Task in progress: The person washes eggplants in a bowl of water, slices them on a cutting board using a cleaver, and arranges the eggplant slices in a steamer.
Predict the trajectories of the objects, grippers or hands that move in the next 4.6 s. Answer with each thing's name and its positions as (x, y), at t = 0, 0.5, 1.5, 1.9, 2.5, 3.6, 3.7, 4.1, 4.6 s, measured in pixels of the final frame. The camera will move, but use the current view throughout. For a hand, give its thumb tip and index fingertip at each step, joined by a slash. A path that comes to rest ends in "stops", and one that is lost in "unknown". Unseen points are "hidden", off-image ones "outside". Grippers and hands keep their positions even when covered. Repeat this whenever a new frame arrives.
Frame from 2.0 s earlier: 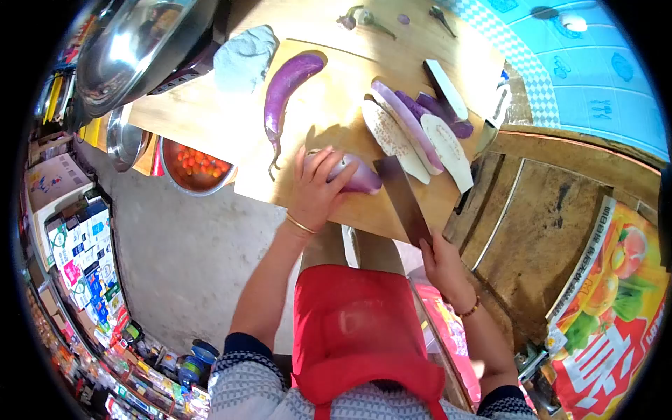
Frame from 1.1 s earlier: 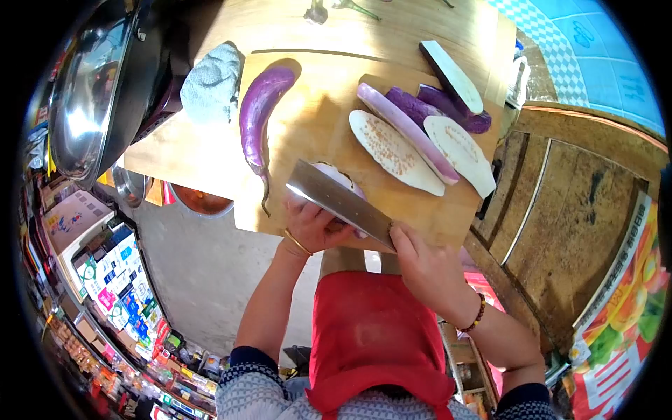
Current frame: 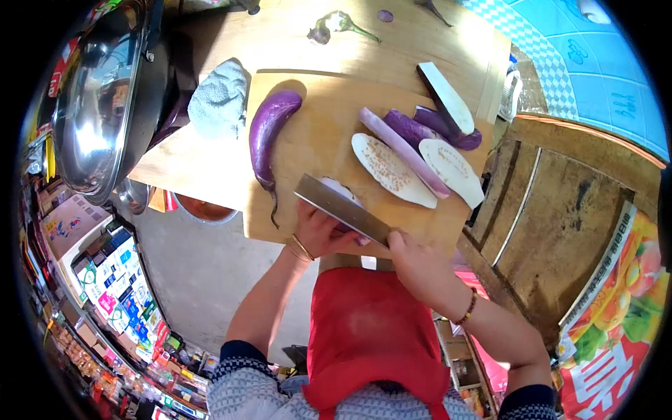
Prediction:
steel cleaver: (344, 210) (331, 187) (378, 205) (452, 171) (400, 210) (380, 208) (374, 218) (342, 239) (340, 230)
pale purple eggplant: (338, 208) (335, 209) (339, 236) (339, 236) (345, 221) stops
small blemished eggplant slice: hidden (345, 191) (337, 174) (334, 167) (317, 82) stops
left hand: (355, 232)/(350, 206) (353, 234)/(347, 213) (351, 241)/(337, 205) (339, 165)/(342, 138) (337, 234)/(352, 221) (345, 232)/(348, 224) (349, 236)/(348, 227) (344, 242)/(342, 227) (344, 241)/(343, 229)
right hand: (398, 251)/(398, 243) (381, 229)/(381, 216) (407, 254)/(405, 238) (452, 218)/(448, 202) (422, 260)/(422, 250) (414, 253)/(414, 242) (414, 259)/(410, 245) (403, 281)/(395, 263) (396, 276)/(392, 266)

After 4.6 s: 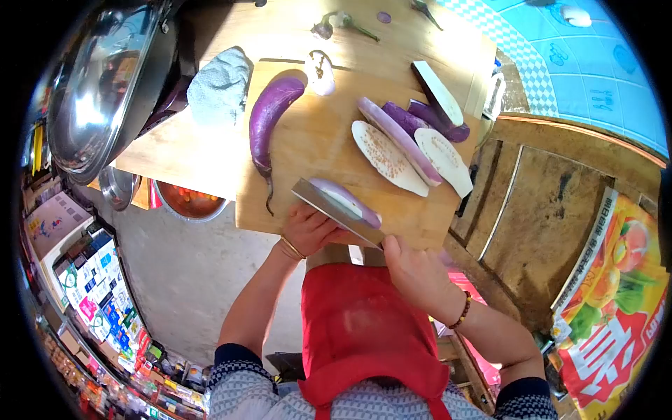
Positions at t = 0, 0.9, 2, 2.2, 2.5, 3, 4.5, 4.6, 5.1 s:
steel cleaver: (340, 212) (359, 202) (356, 215) (353, 217) (345, 209) (327, 192) (371, 203) (380, 199) (319, 205)
pale purple eggplant: (341, 206) (335, 209) (335, 207) (334, 208) (332, 208) (334, 207) (333, 178) stops
curved dark purple eggplant: (266, 114) (266, 114) (266, 114) (266, 114) (266, 114) (266, 114) (258, 166) (263, 197) (268, 208)
eggplant stem: (269, 191) (269, 191) (269, 191) (269, 191) (269, 191) (269, 191) (319, 179) (310, 163) (309, 166)
left hand: (340, 230)/(339, 216) (340, 229)/(343, 217) (330, 226)/(337, 217) (329, 226)/(335, 216) (330, 225)/(335, 215) (329, 220)/(336, 210) (265, 185)/(267, 173) (282, 205)/(270, 192) (284, 219)/(268, 210)
right hand: (397, 257)/(393, 247) (394, 237)/(398, 230) (395, 258)/(398, 248) (394, 261)/(395, 253) (384, 255)/(389, 247) (377, 239)/(372, 221) (398, 247)/(401, 236) (394, 251)/(398, 242) (355, 242)/(358, 235)

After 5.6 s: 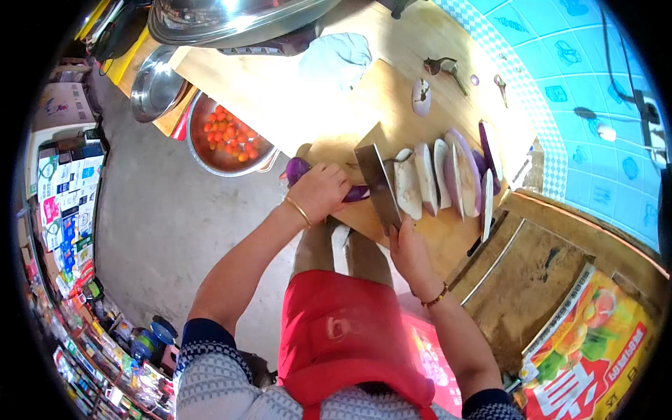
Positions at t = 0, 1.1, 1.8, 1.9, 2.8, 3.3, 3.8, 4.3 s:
steel cleaver: (379, 187) (431, 211) (386, 184) (393, 180) (367, 173) (384, 195) (395, 224) (377, 191)
curved dark purple eggplant: (323, 187) (366, 160) (354, 180) (364, 175) (364, 184) (368, 182) (364, 185) (362, 186)
left hand: (339, 201)/(339, 186) (363, 170)/(374, 150) (339, 191)/(355, 179) (350, 186)/(364, 173) (354, 198)/(364, 185) (351, 196)/(364, 185) (355, 197)/(364, 185) (350, 193)/(357, 182)
right hand: (395, 233)/(402, 222) (433, 254)/(436, 247) (412, 233)/(414, 220) (412, 230)/(415, 216) (399, 234)/(399, 224) (403, 235)/(409, 231) (408, 257)/(415, 252) (397, 236)/(403, 230)

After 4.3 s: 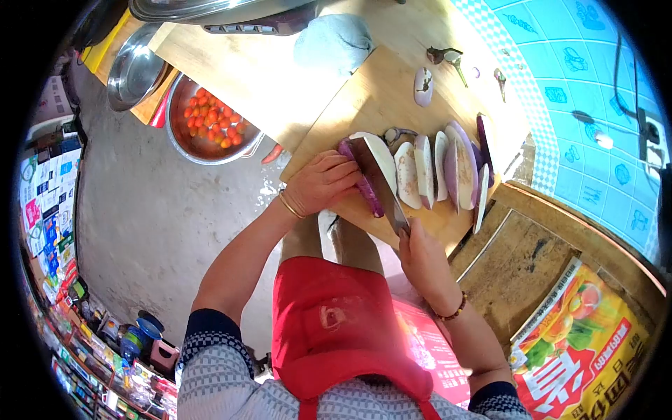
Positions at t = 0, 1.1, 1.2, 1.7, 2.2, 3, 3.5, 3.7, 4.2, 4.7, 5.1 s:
steel cleaver: (379, 186) (367, 182) (367, 178) (451, 137) (401, 91) hidden hidden hidden hidden hidden hidden
curved dark purple eggplant: (361, 178) (358, 176) (356, 174) (357, 190) (360, 197) hidden hidden hidden hidden hidden hidden
left hand: (349, 187)/(358, 175) (351, 191)/(359, 179) (349, 193)/(355, 181) (346, 214)/(344, 187) (233, 379)/(233, 377) (69, 260)/(74, 256) (93, 108)/(93, 103) (118, 76)/(119, 71) (135, 61)/(138, 57) (136, 59)/(141, 59) (128, 59)/(136, 60)
right hand: (400, 233)/(406, 227) (383, 228)/(392, 226) (383, 225)/(392, 223) (458, 174)/(451, 162) (412, 113)/(413, 110) (67, 124)/(70, 120) (74, 98)/(78, 94) (83, 105)/(86, 106) (92, 88)/(96, 90) (96, 92)/(99, 93) (96, 97)/(99, 99)

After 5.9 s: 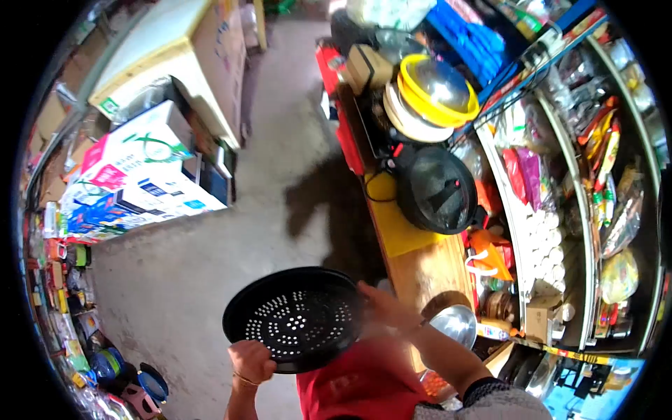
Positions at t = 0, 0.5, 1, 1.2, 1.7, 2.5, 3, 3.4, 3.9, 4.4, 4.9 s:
black perforated steamer tray: (295, 320) (255, 289) (264, 318) (256, 313) (241, 290) (212, 246) (270, 202) (353, 194) (426, 195) (436, 194) (430, 192)
glass pot lid with black handle: (439, 189) (439, 189) (439, 189) (439, 189) (449, 190) (479, 199) (453, 330) (444, 338) stops
left hand: (274, 354)/(261, 362) (245, 355)/(247, 343) (253, 359)/(257, 356) (247, 351)/(251, 346) (235, 329)/(238, 322) (187, 273)/(197, 271) (247, 227)/(253, 230) (319, 214)/(327, 208) (413, 172)/(409, 173) (412, 164)/(406, 156) (421, 155)/(417, 145)
right hand: (362, 287)/(355, 285) (369, 216)/(369, 200) (462, 175)/(464, 172) (468, 211)/(470, 207) (457, 192)/(458, 195) (480, 208)/(478, 221) (456, 345)/(455, 347) (448, 343)/(444, 349) (454, 249)/(454, 252) (443, 226)/(445, 231) (435, 223)/(438, 236)

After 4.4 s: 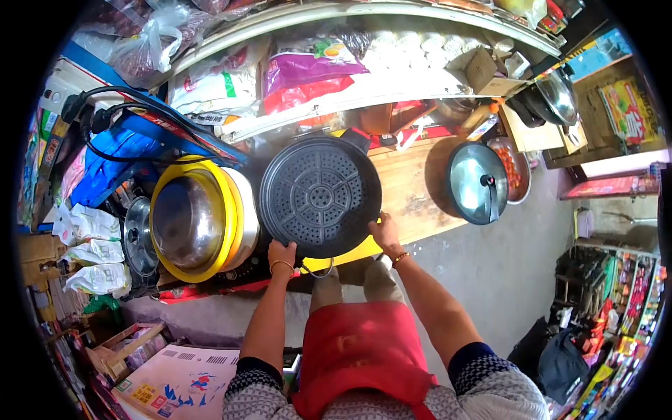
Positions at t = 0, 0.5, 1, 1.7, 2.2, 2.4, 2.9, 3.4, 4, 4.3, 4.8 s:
left hand: (291, 242)/(281, 245) (276, 224)/(264, 227) (273, 236)/(263, 233) (272, 256)/(274, 261) (267, 248)/(280, 249) (285, 270)/(285, 269) (291, 256)/(289, 261) (285, 248)/(285, 239) (274, 251)/(273, 239) (281, 255)/(278, 238) (282, 253)/(290, 242)
right hand: (371, 222)/(375, 215) (365, 226)/(378, 217) (370, 236)/(384, 227) (385, 225)/(386, 221) (377, 224)/(376, 219) (411, 260)/(411, 254) (457, 350)/(455, 349) (434, 373)/(431, 372) (402, 384)/(398, 383) (382, 390)/(377, 389) (359, 388)/(355, 387)

